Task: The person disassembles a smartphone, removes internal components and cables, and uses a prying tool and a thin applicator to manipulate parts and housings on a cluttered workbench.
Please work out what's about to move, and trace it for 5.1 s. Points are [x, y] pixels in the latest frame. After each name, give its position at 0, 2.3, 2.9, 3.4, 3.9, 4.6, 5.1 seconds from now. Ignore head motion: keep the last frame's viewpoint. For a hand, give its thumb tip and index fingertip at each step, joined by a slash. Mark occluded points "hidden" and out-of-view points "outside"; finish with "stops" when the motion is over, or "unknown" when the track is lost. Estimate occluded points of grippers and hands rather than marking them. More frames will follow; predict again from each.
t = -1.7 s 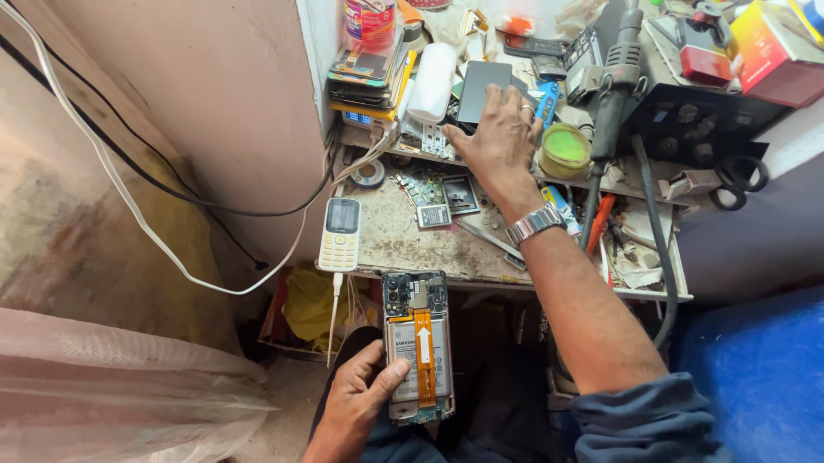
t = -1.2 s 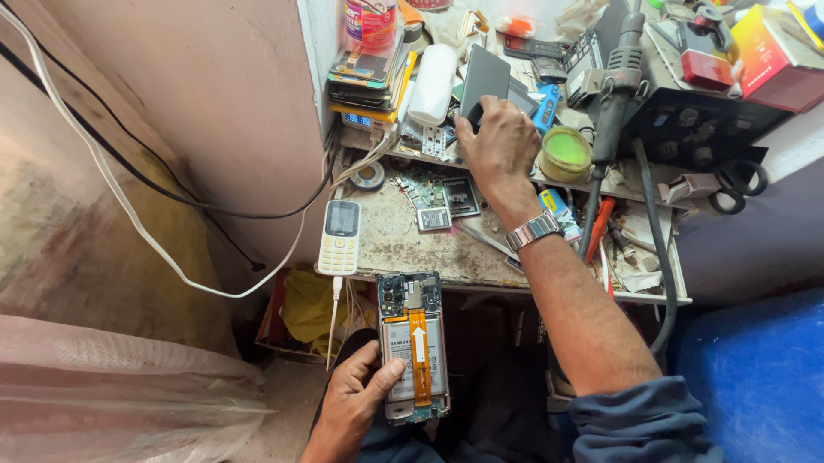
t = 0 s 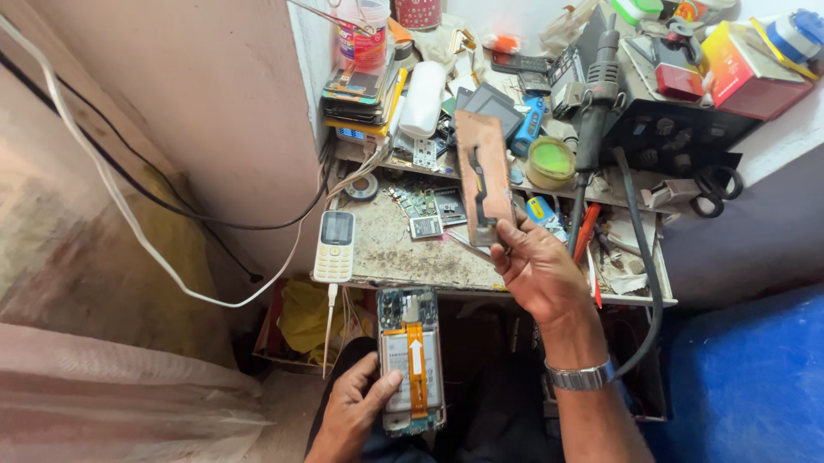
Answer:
opened smartphone with orange flex cable: [411, 360] hidden hidden [421, 377] [439, 337] [531, 345] [559, 358]
copper-backed display panel: [484, 177] [493, 41] [496, 35] [511, 37] stops
right hand: [512, 213]/[507, 205] [512, 40]/[504, 44] [506, 45]/[503, 50] [503, 138]/[501, 140] [472, 373]/[452, 365] [563, 388]/[540, 365] [585, 392]/[572, 379]

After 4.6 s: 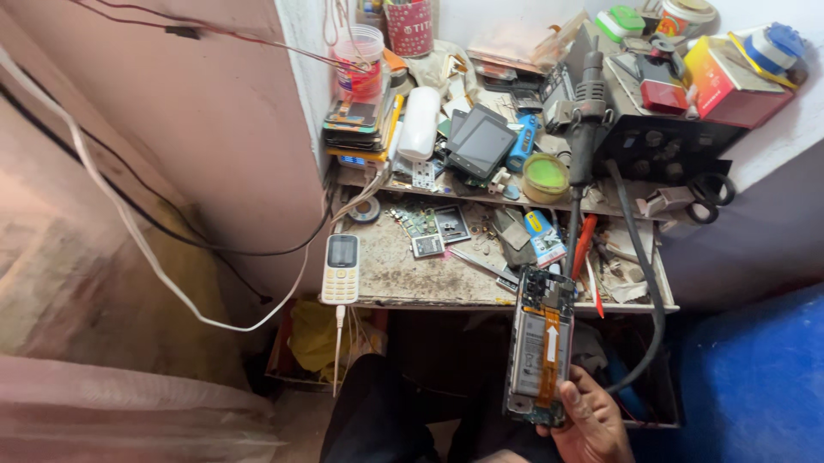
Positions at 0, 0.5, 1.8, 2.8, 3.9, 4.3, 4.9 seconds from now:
opened smartphone with orange flex cable: [541, 347] [570, 360] [447, 330] [445, 326] [456, 323] [459, 327] [466, 314]
left hand: [489, 416]/[483, 403] [515, 431]/[513, 406] [438, 331]/[449, 306] [436, 330]/[451, 298] [438, 300]/[432, 283] [447, 305]/[444, 291] [421, 291]/[411, 268]
right hand: [574, 389]/[550, 366] [596, 392]/[583, 381] [509, 379]/[504, 365] [483, 389]/[485, 371] [482, 350]/[464, 342] [480, 357]/[463, 349] [492, 338]/[471, 328]

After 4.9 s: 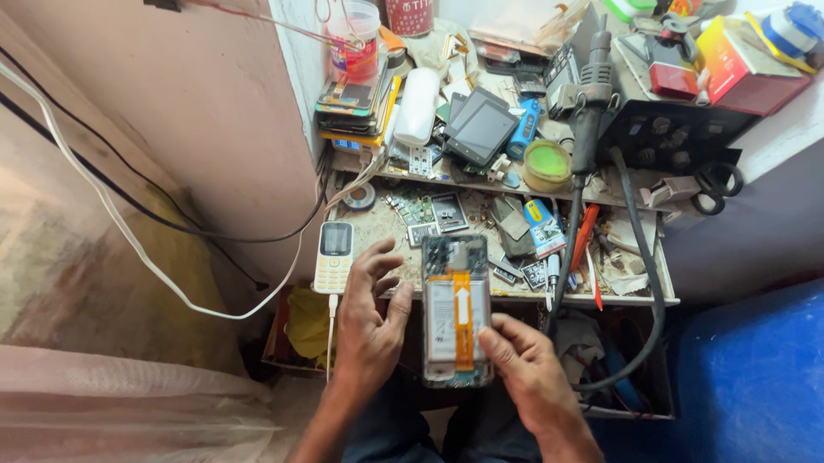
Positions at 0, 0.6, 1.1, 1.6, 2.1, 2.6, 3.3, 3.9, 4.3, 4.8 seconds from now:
opened smartphone with orange flex cable: [456, 310] [493, 39] [488, 33] [482, 36] [488, 40] [503, 43] [503, 43] [503, 43] [503, 43] hidden
black smartphone: [480, 127] [480, 127] [480, 127] [480, 127] [480, 127] [476, 127] [505, 89] [456, 298] [451, 350] [458, 371]
left hand: [408, 286]/[399, 261] [431, 289]/[432, 264] [434, 289]/[436, 266] [437, 299]/[441, 275] [436, 299]/[438, 274] [436, 295]/[439, 272] [433, 290]/[435, 271] [418, 307]/[455, 273] [424, 339]/[462, 322] [463, 390]/[459, 340]
right hand: [483, 335]/[462, 323] [495, 38]/[491, 38] [496, 24]/[491, 24] [494, 32]/[485, 37] [501, 41]/[494, 46] [461, 134]/[488, 108] [520, 107]/[523, 85] [502, 338]/[492, 326] [460, 426]/[479, 369] [472, 449]/[465, 400]

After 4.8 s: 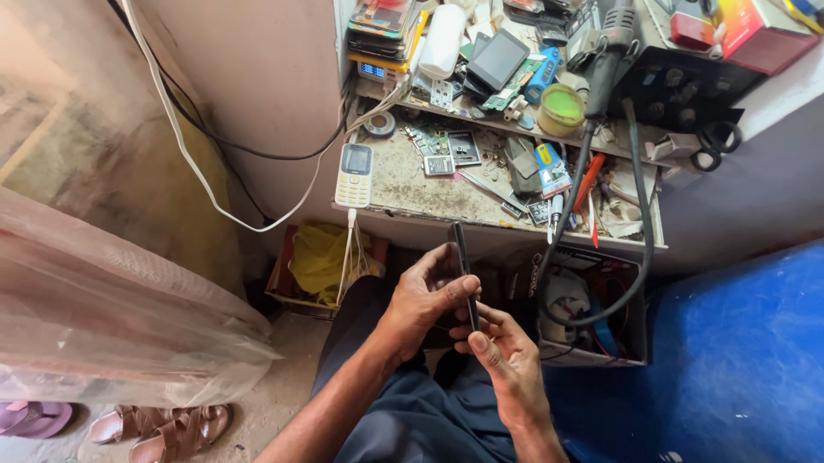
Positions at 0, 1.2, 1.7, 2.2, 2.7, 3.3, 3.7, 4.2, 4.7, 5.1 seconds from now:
black smartphone: [465, 277] [478, 311] [468, 303] [462, 299] [457, 300] [455, 299] [440, 292] [465, 314] [439, 334] [434, 327]
left hand: [472, 281]/[468, 250] [494, 321]/[487, 288] [477, 306]/[474, 279] [474, 310]/[461, 271] [474, 308]/[463, 282] [471, 308]/[460, 284] [463, 312]/[447, 257] [476, 352]/[472, 261] [455, 327]/[458, 271] [453, 321]/[447, 264]
right hand: [474, 336]/[468, 305] [505, 370]/[491, 345] [497, 357]/[479, 334] [483, 341]/[473, 324] [483, 341]/[471, 323] [484, 339]/[471, 323] [483, 325]/[462, 304] [504, 291]/[499, 271] [541, 231]/[558, 223] [545, 241]/[555, 226]

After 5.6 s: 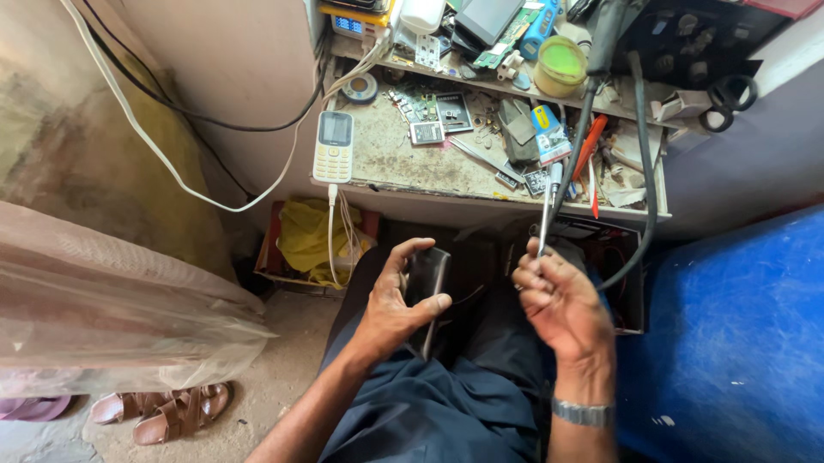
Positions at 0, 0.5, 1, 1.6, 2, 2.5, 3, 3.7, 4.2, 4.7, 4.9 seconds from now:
black smartphone: [427, 298] [436, 307] [433, 307] [431, 315] [431, 315] [428, 314] [427, 306] [432, 296] [428, 297] [431, 301] [435, 305]
thin metal prying tool: [545, 221] [549, 258] [545, 293] [539, 292] [539, 313] [529, 285] [523, 304] [556, 291] [537, 273] stops
left hand: [446, 302]/[430, 244] [454, 314]/[434, 257] [451, 313]/[428, 257] [448, 320]/[432, 261] [451, 318]/[428, 261] [448, 314]/[427, 267] [445, 304]/[424, 262] [451, 320]/[426, 247] [443, 319]/[419, 248] [448, 326]/[421, 249] [452, 327]/[427, 254]
right hand: [547, 261]/[532, 247] [487, 272]/[487, 263] [472, 278]/[475, 277] [477, 282]/[473, 280] [466, 289]/[471, 284] [471, 284]/[468, 285] [451, 289]/[455, 287] [482, 283]/[483, 281] [475, 285]/[470, 288] [475, 283]/[472, 284] [463, 284]/[465, 281]

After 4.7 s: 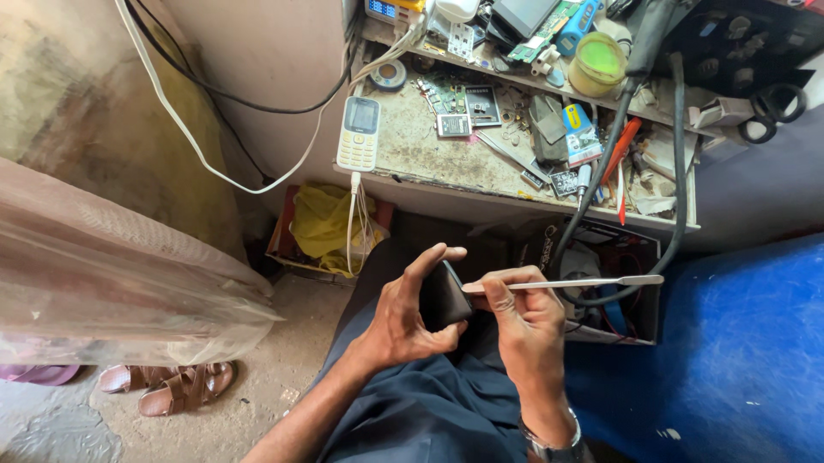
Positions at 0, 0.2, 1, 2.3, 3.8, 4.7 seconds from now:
black smartphone: [444, 297] [449, 302] [426, 321] [429, 324] [429, 328] [425, 335]
thin metal prying tool: [563, 284] [557, 284] [494, 301] [497, 317] [501, 312] [508, 321]
left hand: [459, 324]/[439, 244] [464, 325]/[445, 250] [431, 346]/[429, 284] [432, 348]/[432, 293] [447, 353]/[415, 293] [441, 355]/[423, 303]
right hand: [491, 282]/[487, 283] [479, 283]/[480, 279] [443, 301]/[446, 303] [443, 304]/[451, 302] [447, 310]/[450, 310] [455, 313]/[453, 315]

